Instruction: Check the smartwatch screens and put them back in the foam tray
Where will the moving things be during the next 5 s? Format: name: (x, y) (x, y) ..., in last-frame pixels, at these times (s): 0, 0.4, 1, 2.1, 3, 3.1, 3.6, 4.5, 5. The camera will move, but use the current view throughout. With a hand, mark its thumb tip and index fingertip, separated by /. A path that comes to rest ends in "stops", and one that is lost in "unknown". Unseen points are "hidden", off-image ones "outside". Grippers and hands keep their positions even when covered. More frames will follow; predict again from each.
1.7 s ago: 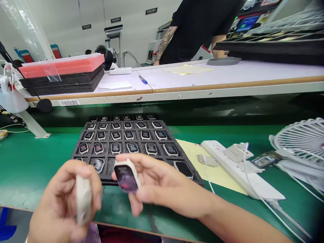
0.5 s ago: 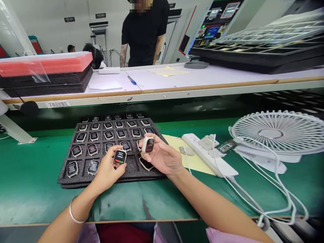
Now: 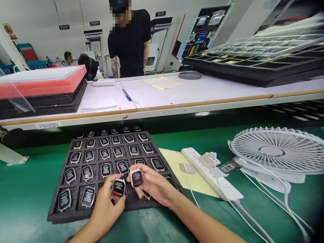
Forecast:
smartwatch with silver case: (136, 178) (135, 181) (135, 177) (130, 180) (132, 182) (133, 183) (131, 181) (140, 179) (146, 177)
left hand: (123, 195)/(120, 178) (123, 194)/(116, 176) (123, 191)/(112, 174) (122, 189)/(116, 171) (121, 186)/(117, 176) (120, 185)/(117, 177) (121, 189)/(118, 176) unknown
right hand: (143, 173)/(131, 170) (141, 183)/(127, 175) (138, 175)/(128, 169) (132, 189)/(126, 171) (132, 184)/(126, 173) (132, 183)/(127, 174) (132, 187)/(127, 173) unknown

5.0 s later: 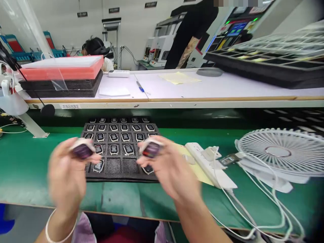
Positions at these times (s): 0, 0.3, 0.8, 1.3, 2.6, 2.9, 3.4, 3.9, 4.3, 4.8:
smartwatch with silver case: (151, 148) (132, 157) (133, 163) (131, 164) stops
smartwatch with silver case: (148, 169) (148, 169) (148, 169) (148, 169) (114, 139) (114, 144) (116, 146) stops
smartwatch with silver case: (170, 167) (170, 167) (170, 167) hidden (129, 139) (129, 146) (130, 147) stops
right hand: (156, 146)/(144, 142) (129, 154)/(127, 150) (132, 169)/(130, 153) (144, 161)/(143, 149) (133, 139)/(127, 131) (133, 149)/(127, 140) (134, 149)/(126, 140) stops

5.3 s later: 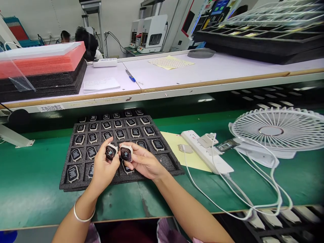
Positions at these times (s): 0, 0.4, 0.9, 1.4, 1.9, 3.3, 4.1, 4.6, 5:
smartwatch with silver case: (126, 154) (126, 154) (129, 145) (127, 147) (126, 147) (125, 151) stops
left hand: (119, 153)/(113, 138) (119, 153)/(112, 139) (113, 144)/(108, 136) (115, 148)/(112, 139) (118, 150)/(110, 141) stops
right hand: (131, 155)/(121, 146) (131, 155)/(121, 145) (131, 144)/(125, 136) (129, 148)/(124, 137) (127, 149)/(123, 139) (129, 155)/(121, 142) stops

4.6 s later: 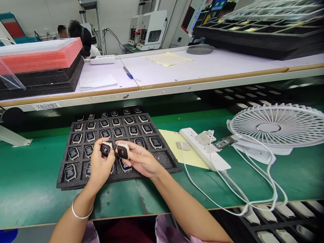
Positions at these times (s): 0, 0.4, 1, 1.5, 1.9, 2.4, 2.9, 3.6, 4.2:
smartwatch with silver case: (105, 149) (105, 149) (106, 149) (110, 145) (113, 145) (113, 148) (113, 149) (114, 148) (116, 149)
smartwatch with silver case: (123, 152) (123, 151) (123, 150) (124, 144) (126, 144) (125, 146) (126, 147) stops
right hand: (127, 153)/(118, 143) (128, 152)/(118, 142) (128, 151)/(118, 141) (126, 144)/(121, 135) (126, 145)/(122, 136) (124, 148)/(121, 139) (124, 149)/(122, 140) (123, 151)/(122, 138) (125, 145)/(123, 140)

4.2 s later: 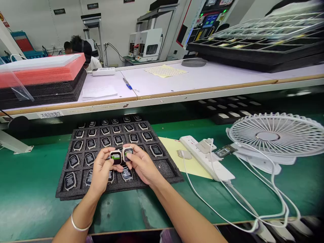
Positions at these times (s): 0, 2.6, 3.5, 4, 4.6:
smartwatch with silver case: (116, 157) outside (129, 194) stops
smartwatch with silver case: (128, 155) hidden (142, 167) stops
left hand: (114, 158)/(113, 151) outside (137, 208)/(133, 184) stops

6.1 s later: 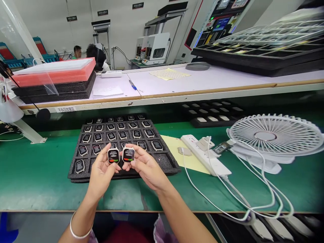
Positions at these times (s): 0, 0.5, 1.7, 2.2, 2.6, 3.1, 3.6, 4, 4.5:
smartwatch with silver case: (113, 156) (115, 153) (117, 148) (107, 111) (90, 62) (95, 64) (107, 112) (111, 144) (113, 148)
smartwatch with silver case: (129, 155) (130, 151) (132, 144) (124, 108) (116, 55) (120, 57) (126, 109) (124, 142) (126, 146)
left hand: (119, 162)/(111, 144) (121, 157)/(114, 143) (114, 149)/(115, 137) (108, 119)/(103, 99) (101, 77)/(85, 40) (106, 78)/(90, 39) (113, 120)/(105, 98) (117, 146)/(110, 134) (118, 151)/(112, 139)
right hand: (130, 162)/(126, 146) (129, 157)/(126, 144) (129, 150)/(128, 135) (130, 100)/(122, 97) (119, 54)/(111, 37) (122, 72)/(113, 37) (130, 124)/(123, 97) (126, 145)/(120, 133) (126, 152)/(122, 139)

